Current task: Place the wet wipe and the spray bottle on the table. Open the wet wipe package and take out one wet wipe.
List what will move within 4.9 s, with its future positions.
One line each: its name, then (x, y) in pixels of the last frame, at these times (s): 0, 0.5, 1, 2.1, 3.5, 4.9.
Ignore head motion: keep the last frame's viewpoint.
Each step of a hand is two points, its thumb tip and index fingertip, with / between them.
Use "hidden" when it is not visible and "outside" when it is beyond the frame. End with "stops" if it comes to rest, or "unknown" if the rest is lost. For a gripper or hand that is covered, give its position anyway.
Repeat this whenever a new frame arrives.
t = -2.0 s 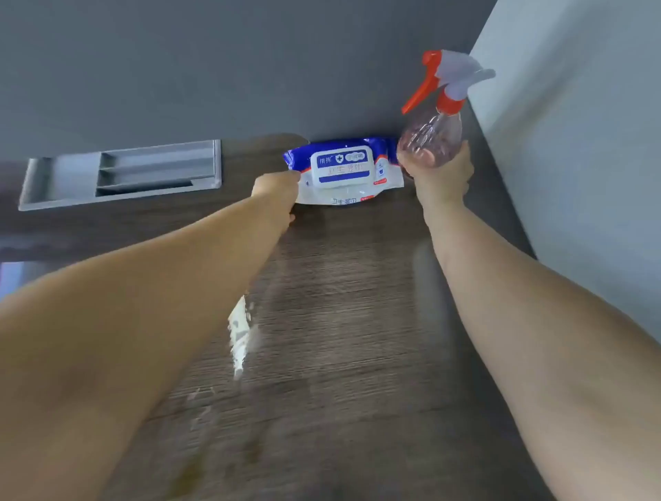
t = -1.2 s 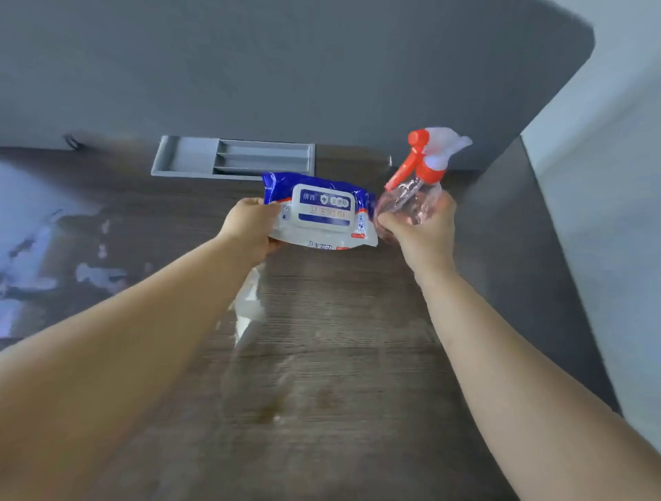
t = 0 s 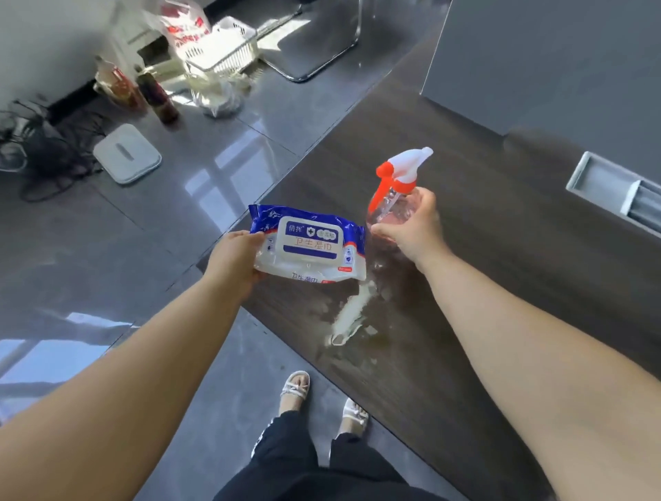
blue and white wet wipe package: (309, 244) (304, 233) (295, 231) (301, 240) (298, 238) (296, 234)
pink spray bottle with orange trigger: (397, 199) (391, 181) stops
left hand: (267, 235)/(262, 232) (266, 221)/(264, 218) (267, 230)/(262, 207) (289, 236)/(293, 221) (274, 213)/(274, 220) (279, 207)/(279, 212)
right hand: (372, 226)/(407, 192) (366, 206)/(420, 188) (292, 251)/(307, 220) (332, 205)/(338, 203) (301, 230)/(305, 229) (298, 222)/(304, 232)

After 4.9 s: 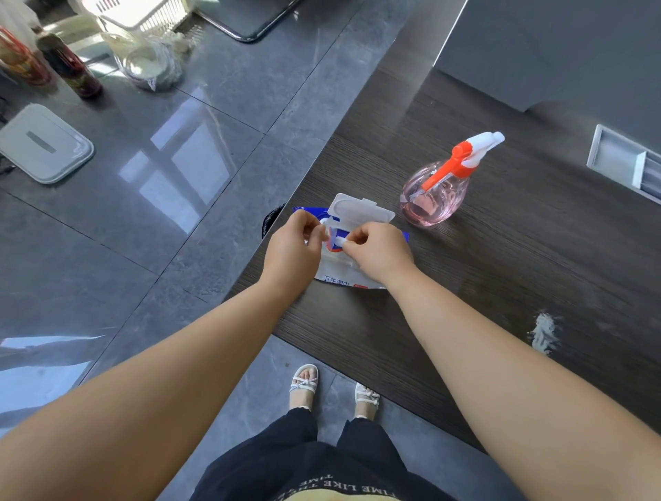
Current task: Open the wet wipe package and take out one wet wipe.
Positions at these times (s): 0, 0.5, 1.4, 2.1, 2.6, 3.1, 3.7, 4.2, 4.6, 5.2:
left hand: (320, 223)/(320, 229) (316, 225)/(317, 230) (317, 232)/(316, 236) (308, 241)/(327, 239) (341, 248)/(337, 243) (332, 239)/(327, 241) (335, 239)/(328, 244) (333, 240)/(327, 245) (326, 238)/(321, 238) (329, 240)/(323, 241)
right hand: (339, 237)/(345, 247) (350, 237)/(354, 242) (340, 245)/(346, 240) (343, 249)/(346, 242) (338, 244)/(346, 243) (342, 237)/(351, 233) (342, 247)/(352, 243) (331, 250)/(350, 241) (353, 229)/(343, 231) (358, 231)/(356, 235)

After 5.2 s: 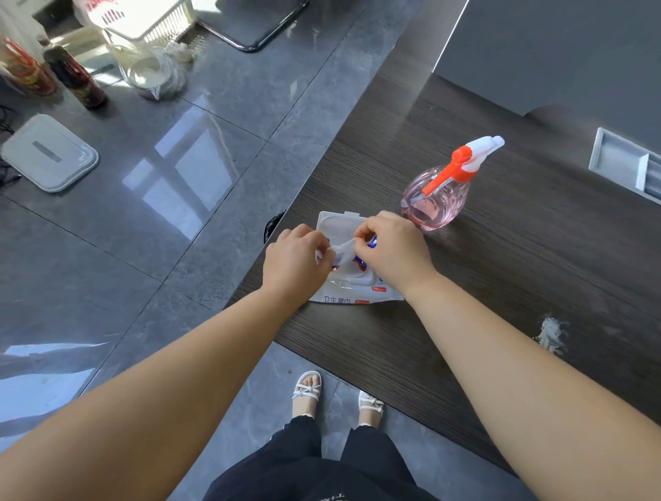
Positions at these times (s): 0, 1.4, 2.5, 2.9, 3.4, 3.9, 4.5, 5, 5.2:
blue and white wet wipe package: (345, 269) (346, 276) (343, 294) (339, 280) (341, 293) (343, 290) (342, 290) (345, 284) (345, 285)
white wet wipe sheet: (344, 251) (350, 255) (354, 278) (346, 260) (346, 268) (370, 248) (361, 251) (387, 240) (389, 244)
left hand: (331, 246)/(325, 247) (333, 257)/(335, 249) (336, 272)/(337, 266) (332, 263)/(332, 254) (334, 284)/(328, 274) (339, 281)/(318, 281) (328, 269)/(335, 261) (331, 260)/(333, 255) (325, 260)/(331, 254)
right hand: (360, 237)/(357, 240) (356, 247)/(356, 244) (377, 270)/(360, 275) (371, 248)/(357, 253) (349, 264)/(346, 261) (386, 228)/(385, 225) (377, 232)/(372, 223) (423, 218)/(428, 203) (434, 219)/(437, 204)

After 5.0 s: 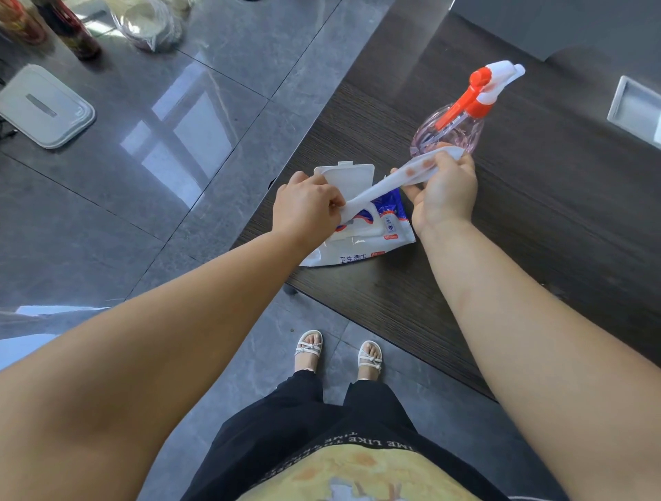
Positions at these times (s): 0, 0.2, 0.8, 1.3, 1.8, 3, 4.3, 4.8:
white wet wipe sheet: (396, 181) (397, 186) (347, 204) (370, 203) (396, 176) (366, 188) (390, 183) (384, 185)
left hand: (338, 202)/(340, 198) (332, 202)/(337, 197) (352, 216)/(338, 210) (344, 213)/(335, 200) (335, 214)/(331, 209) (324, 180)/(324, 181) (366, 183)/(357, 158) (381, 184)/(376, 177)
right hand: (434, 156)/(440, 140) (445, 157)/(449, 143) (356, 197)/(357, 195) (385, 196)/(393, 188) (407, 165)/(418, 169) (399, 178)/(403, 177) (386, 177)/(379, 173) (379, 175)/(382, 157)

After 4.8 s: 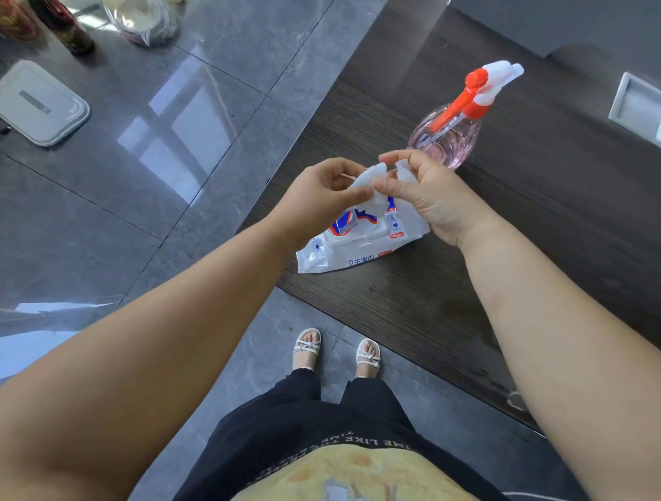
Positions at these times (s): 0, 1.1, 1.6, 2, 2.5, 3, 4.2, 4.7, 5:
blue and white wet wipe package: (352, 229) (335, 225) (330, 219) (339, 212) (326, 222) (331, 186) stops
white wet wipe sheet: (378, 189) hidden hidden (414, 236) (401, 238) (388, 240) (434, 230) (438, 258) (419, 267)
left hand: (374, 188)/(370, 181) (319, 203)/(319, 209) (327, 192)/(321, 195) (341, 212)/(329, 210) (322, 239)/(306, 208) (340, 217)/(336, 176) (416, 207)/(404, 215) (403, 252)/(412, 237) (391, 274)/(382, 236)
right hand: (372, 179)/(376, 160) (328, 211)/(324, 210) (333, 206)/(324, 212) (364, 172)/(385, 136) (342, 224)/(339, 212) (366, 204)/(365, 197) (485, 213)/(475, 223) (487, 253)/(482, 228) (471, 261)/(465, 227)

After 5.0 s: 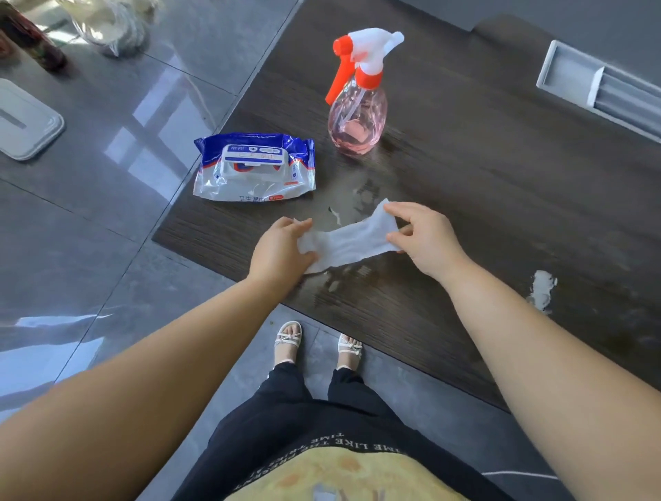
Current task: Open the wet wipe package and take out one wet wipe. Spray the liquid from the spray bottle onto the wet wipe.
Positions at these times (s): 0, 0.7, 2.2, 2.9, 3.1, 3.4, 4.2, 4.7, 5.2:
pink spray bottle with orange trigger: (358, 103) (358, 103) (385, 318) (406, 327) (422, 316) (433, 308) (398, 320) (426, 319) (434, 291)
left hand: (316, 248)/(308, 213) (300, 223)/(282, 196) (306, 290)/(281, 213) (301, 293)/(281, 219) (302, 293)/(281, 222) (302, 294)/(281, 220) (302, 293)/(281, 217) (303, 296)/(282, 224) (304, 297)/(285, 222)
right hand: (393, 231)/(387, 198) (362, 118)/(380, 73) (327, 267)/(320, 254) (354, 276)/(346, 251) (375, 265)/(370, 248) (388, 255)/(385, 243) (340, 272)/(324, 257) (380, 267)/(378, 259) (394, 241)/(385, 231)

